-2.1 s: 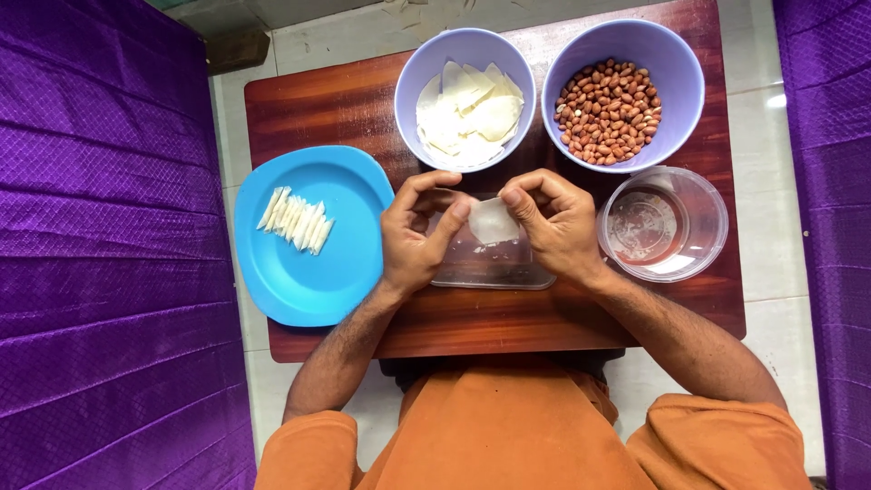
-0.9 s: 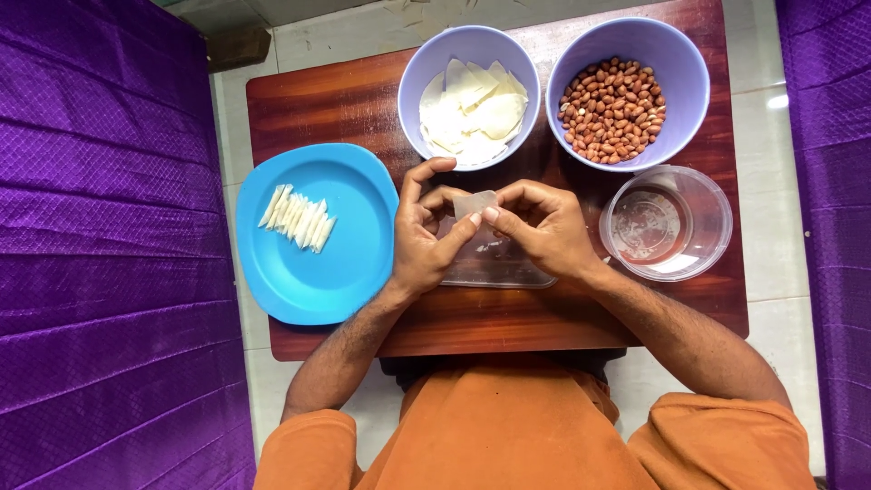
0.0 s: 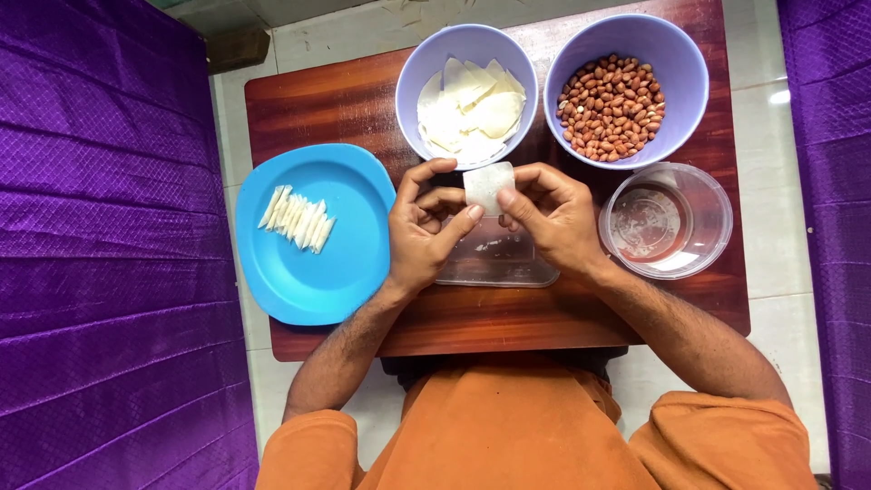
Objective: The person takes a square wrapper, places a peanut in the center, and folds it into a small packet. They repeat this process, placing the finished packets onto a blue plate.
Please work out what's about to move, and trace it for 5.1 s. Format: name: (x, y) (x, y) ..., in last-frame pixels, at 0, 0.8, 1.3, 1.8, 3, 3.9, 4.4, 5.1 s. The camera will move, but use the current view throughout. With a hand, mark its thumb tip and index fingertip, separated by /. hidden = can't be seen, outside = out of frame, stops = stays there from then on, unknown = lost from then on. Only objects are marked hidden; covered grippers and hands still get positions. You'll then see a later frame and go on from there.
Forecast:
square white wrapper: (489, 188) (497, 192) (491, 201) (495, 192) (471, 197) (465, 198) (475, 203) (482, 207)
left hand: (479, 213)/(450, 163) (474, 205)/(442, 169) (474, 204)/(440, 162) (471, 206)/(438, 165) (482, 211)/(441, 162) (471, 208)/(420, 156) (487, 217)/(440, 157) (489, 220)/(447, 158)
right hand: (504, 192)/(501, 184) (498, 199)/(502, 201) (490, 210)/(494, 210) (492, 206)/(495, 204) (495, 201)/(492, 197) (484, 220)/(485, 218) (498, 201)/(497, 200) (493, 210)/(488, 195)

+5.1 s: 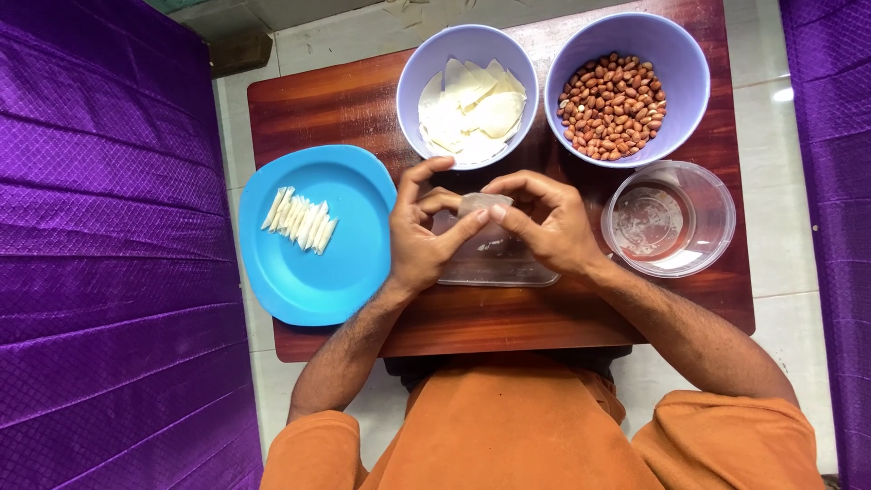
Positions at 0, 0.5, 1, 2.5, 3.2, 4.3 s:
left hand: (490, 219)/(447, 158) (478, 210)/(435, 158) (483, 211)/(473, 199) (477, 211)/(461, 173) (484, 212)/(471, 175) (487, 213)/(486, 206)
right hand: (494, 209)/(489, 195) (497, 207)/(497, 202) (502, 206)/(495, 196) (501, 207)/(491, 170) (499, 204)/(506, 174) (496, 210)/(512, 171)

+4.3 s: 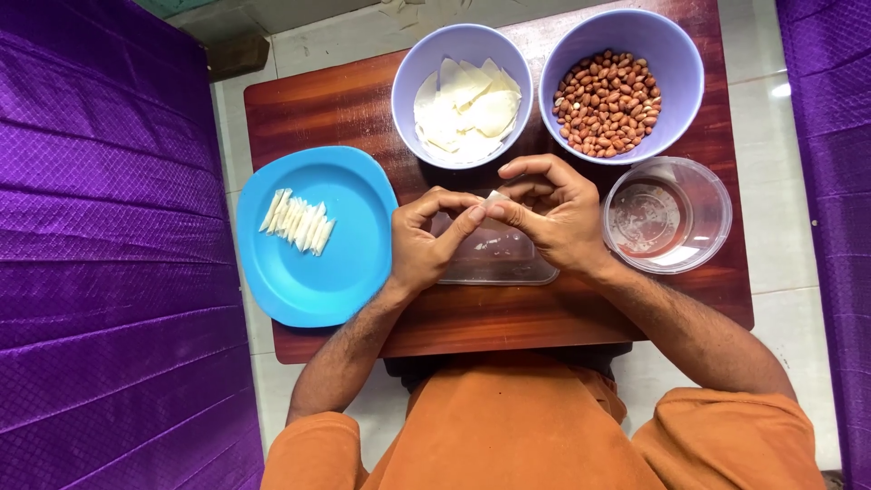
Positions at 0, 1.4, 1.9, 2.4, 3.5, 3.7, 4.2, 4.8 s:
square white wrapper: (493, 200) (480, 205) (488, 215) (486, 222) (489, 233) stops
left hand: (483, 212)/(482, 205) (485, 212)/(485, 202) (489, 229)/(492, 226) (490, 267)/(485, 244) (545, 174)/(532, 163) (556, 121)/(555, 104) (558, 132)/(571, 97) (586, 133)/(591, 71)
right hand: (492, 209)/(508, 170) (499, 198)/(490, 192) (521, 224)/(485, 205) (513, 250)/(492, 228) (592, 106)/(595, 110) (588, 114)/(592, 111) (614, 95)/(618, 98) (623, 67)/(614, 62)

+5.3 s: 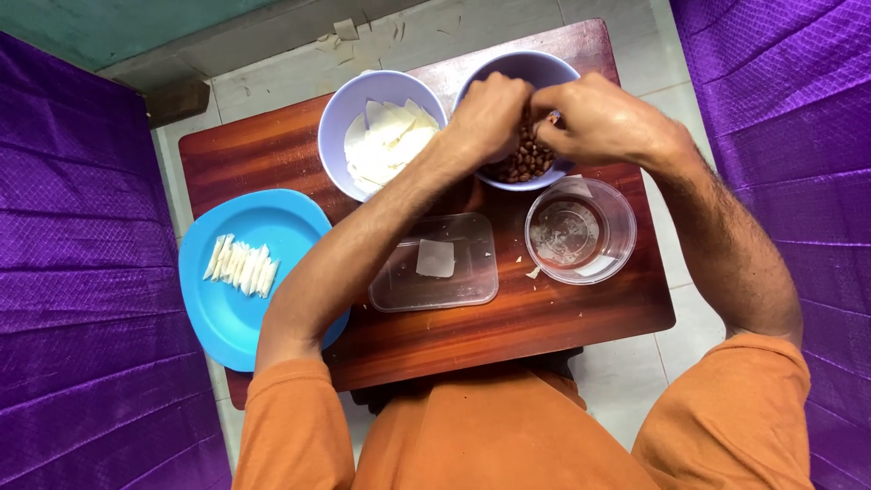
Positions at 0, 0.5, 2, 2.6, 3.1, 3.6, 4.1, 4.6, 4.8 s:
square white wrapper: (435, 259) (435, 259) (435, 266) (428, 250) (426, 248) stops
left hand: (510, 124)/(520, 103) (496, 113)/(513, 101) (424, 267)/(422, 272) stops
right hand: (559, 124)/(546, 127) (550, 131)/(542, 139) (459, 265)/(464, 262) (446, 272)/(446, 269) (441, 271)/(445, 269) (442, 266)/(442, 262) stops

